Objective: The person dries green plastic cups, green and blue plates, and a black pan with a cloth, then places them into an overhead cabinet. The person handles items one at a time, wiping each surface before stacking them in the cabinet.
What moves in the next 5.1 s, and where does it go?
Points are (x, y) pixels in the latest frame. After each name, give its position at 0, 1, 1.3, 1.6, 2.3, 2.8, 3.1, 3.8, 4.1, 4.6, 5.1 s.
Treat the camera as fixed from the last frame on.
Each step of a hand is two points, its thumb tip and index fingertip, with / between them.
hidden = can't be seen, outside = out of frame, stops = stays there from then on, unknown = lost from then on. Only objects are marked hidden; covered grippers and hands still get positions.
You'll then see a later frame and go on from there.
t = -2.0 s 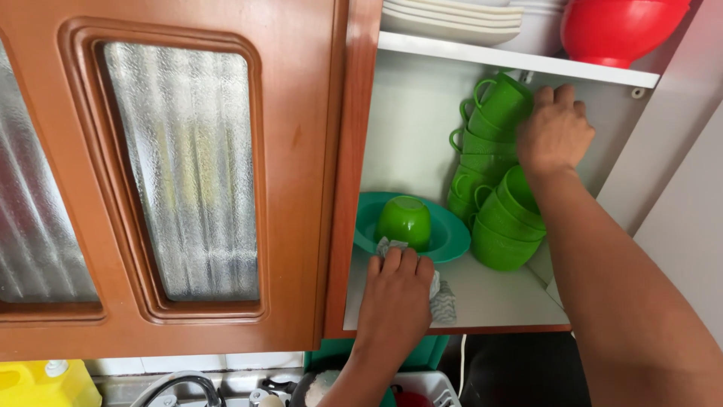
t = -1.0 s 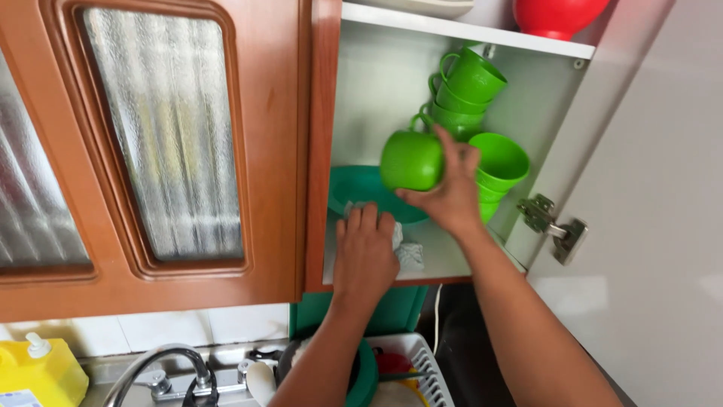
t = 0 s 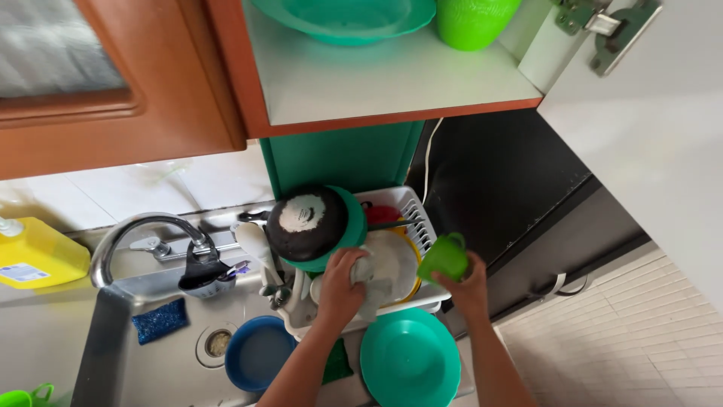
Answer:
green plastic cup: (444, 259) (449, 295) stops
grey striped dish cloth: (367, 283) (485, 337) (488, 355) (498, 353) (428, 294) (446, 304) (490, 239) (374, 307) (423, 257) (455, 268) (477, 254)
green plastic plate: (410, 358) (412, 345) (407, 346) (419, 350) (467, 306) (422, 293) (437, 344) (437, 312) (395, 286) (409, 286) (427, 218)
left hand: (355, 287)/(371, 254) (407, 394)/(415, 371) (394, 392)/(396, 388) (414, 382)/(417, 379) (368, 310)/(381, 329) (342, 290)/(365, 293) (351, 310)/(350, 336) (347, 282)/(367, 274) (329, 281)/(340, 251) (336, 281)/(349, 252) (323, 220)/(345, 186)
right hand: (431, 274)/(467, 253) (493, 340)/(476, 324) (497, 353)/(481, 332) (508, 352)/(493, 324) (373, 353)/(378, 308) (384, 340)/(386, 312) (492, 254)/(475, 262) (360, 370)/(339, 306) (407, 291)/(421, 285) (417, 281)/(445, 241) (474, 287)/(456, 262)

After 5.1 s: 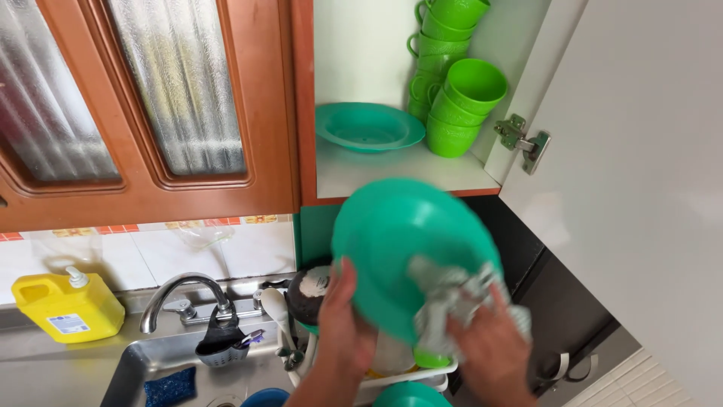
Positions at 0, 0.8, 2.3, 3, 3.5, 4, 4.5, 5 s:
grey striped dish cloth: (461, 303) (379, 133) (500, 402) (451, 351) (431, 360) (477, 317) (438, 320) (436, 334)
green plastic plate: (415, 260) (361, 126) hidden (375, 117) stops
green plastic plate: (411, 397) hidden outside (420, 389) (382, 320) (416, 347) (399, 336) (406, 326)
left hand: (347, 265)/(362, 245) (357, 251)/(366, 237) outside (402, 394)/(399, 388) (308, 322)/(334, 305) (353, 349)/(361, 356) (343, 329)/(359, 322) (346, 332)/(365, 314)
right hand: (460, 330)/(445, 309) (371, 146)/(359, 131) (505, 397)/(500, 380) (440, 374)/(454, 355) (407, 364)/(417, 340) (466, 305)/(453, 305) (455, 358)/(459, 339) (401, 364)/(412, 331)

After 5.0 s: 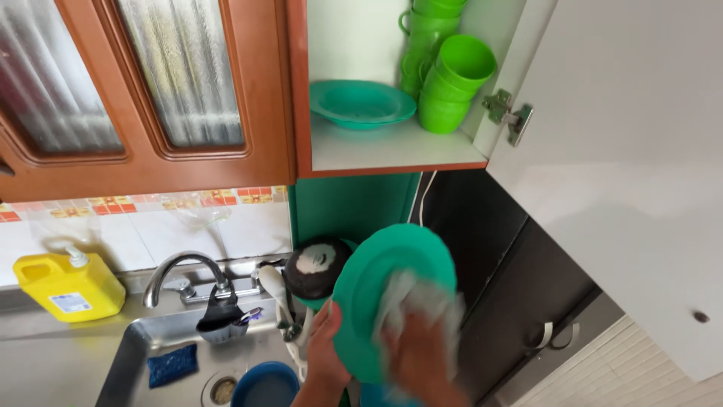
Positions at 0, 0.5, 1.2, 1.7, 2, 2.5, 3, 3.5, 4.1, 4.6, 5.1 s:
grey striped dish cloth: (418, 308) (462, 265) (475, 278) (392, 115) (367, 110) (399, 140) (470, 319) (486, 384) (481, 357) (383, 328) (357, 331)
green plastic plate: (390, 300) (405, 299) (422, 234) (367, 95) (353, 106) (350, 96) stops
blue plastic plate: (378, 397) (378, 397) (378, 397) (378, 397) (378, 397) (378, 397) (408, 372) (410, 376) (404, 383) (397, 336) (384, 291)
left hand: (333, 306)/(352, 290) (356, 311)/(366, 294) (337, 249)/(373, 224) (370, 256)/(373, 225) (356, 239)/(359, 209) (382, 248)/(386, 221) (403, 345)/(403, 332) (384, 406)/(370, 404) (371, 392)/(365, 370) (344, 341)/(358, 343) (331, 301)/(336, 321)
right hand: (385, 335)/(396, 305) (425, 277)/(448, 275) (463, 287)/(460, 278) (386, 132)/(376, 120) (381, 123)/(365, 107) (408, 172)/(410, 134) (494, 309)/(484, 303) (509, 380)/(496, 370) (493, 371)/(478, 361) (362, 364)/(361, 324) (339, 374)/(330, 335)

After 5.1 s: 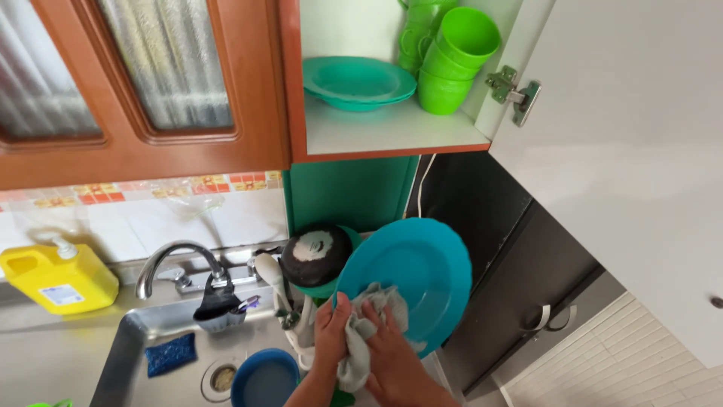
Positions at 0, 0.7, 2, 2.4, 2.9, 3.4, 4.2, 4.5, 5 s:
grey striped dish cloth: (371, 324) (385, 308) (471, 260) (447, 273) (467, 295) (501, 222) (392, 105) (416, 94) (475, 207)
blue plastic plate: (403, 289) (396, 257) (411, 286) (425, 245) (409, 254) (483, 122) (352, 81) (356, 86) (356, 86)
left hand: (345, 296)/(349, 316) (328, 266)/(337, 261) (355, 276)/(373, 279) (377, 277)/(391, 291) (342, 268)/(363, 266) (361, 213)/(358, 184) (363, 158)/(360, 115) (367, 142)/(370, 94) (378, 164)/(387, 144)
right hand: (354, 368)/(344, 329) (373, 341)/(378, 300) (460, 287)/(454, 294) (397, 305)/(404, 298) (477, 294)/(466, 279) (507, 207)/(523, 198) (389, 94)/(382, 84) (402, 95)/(419, 66) (503, 184)/(489, 169)

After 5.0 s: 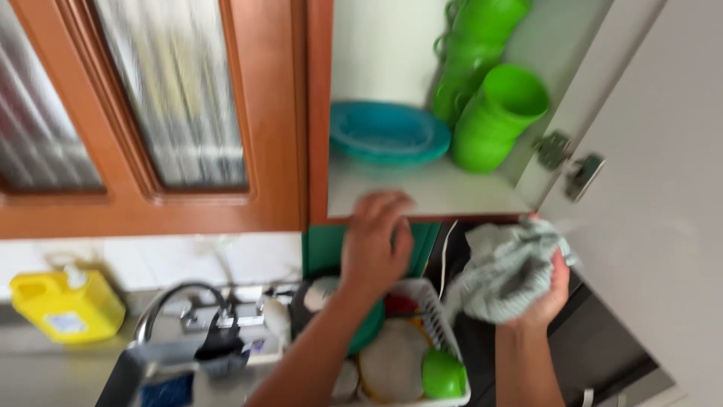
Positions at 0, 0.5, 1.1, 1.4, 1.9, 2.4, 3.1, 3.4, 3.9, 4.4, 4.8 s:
grey striped dish cloth: (506, 271) (410, 345) (377, 354) (365, 348) (362, 351) (364, 355) (467, 337) (388, 320) (402, 345) (435, 394) outside
black frying pan: (316, 303) (316, 303) (328, 295) (322, 285) (320, 289) (322, 290) (366, 302) (385, 335) outside outside outside
left hand: (403, 224)/(414, 203) (342, 351)/(345, 345) (320, 347)/(305, 333) (311, 335)/(306, 336) (308, 335)/(298, 344) (302, 342)/(299, 343) (299, 314)/(334, 306) (344, 344)/(362, 325) (344, 383)/(368, 350) outside/(424, 394) outside
right hand: (541, 251)/(524, 229) (448, 334)/(428, 327) (385, 332)/(381, 327) (367, 320)/(369, 320) (367, 316)/(365, 323) (373, 326)/(369, 326) (472, 325)/(467, 308) (378, 347)/(375, 324) (376, 380)/(375, 348) (474, 358)/(429, 346) (461, 399)/(450, 392)

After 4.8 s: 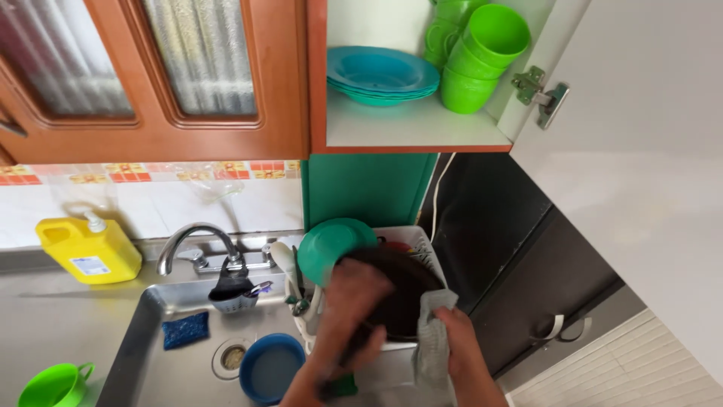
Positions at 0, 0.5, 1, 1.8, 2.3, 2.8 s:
grey striped dish cloth: (434, 337) (392, 327) (426, 326) (414, 306) (369, 332) (422, 356)
black frying pan: (390, 294) (398, 326) (394, 328) (387, 335) (390, 346) (387, 393)
left hand: (381, 333)/(375, 300) (328, 316)/(340, 285) (345, 320)/(348, 292) (344, 322)/(351, 301) (345, 326)/(358, 315) (341, 377)/(343, 339)
right hand: (437, 311)/(429, 308) (401, 372)/(396, 357) (389, 363)/(408, 344) (369, 376)/(383, 351) (376, 328)/(361, 313) (394, 387)/(399, 370)

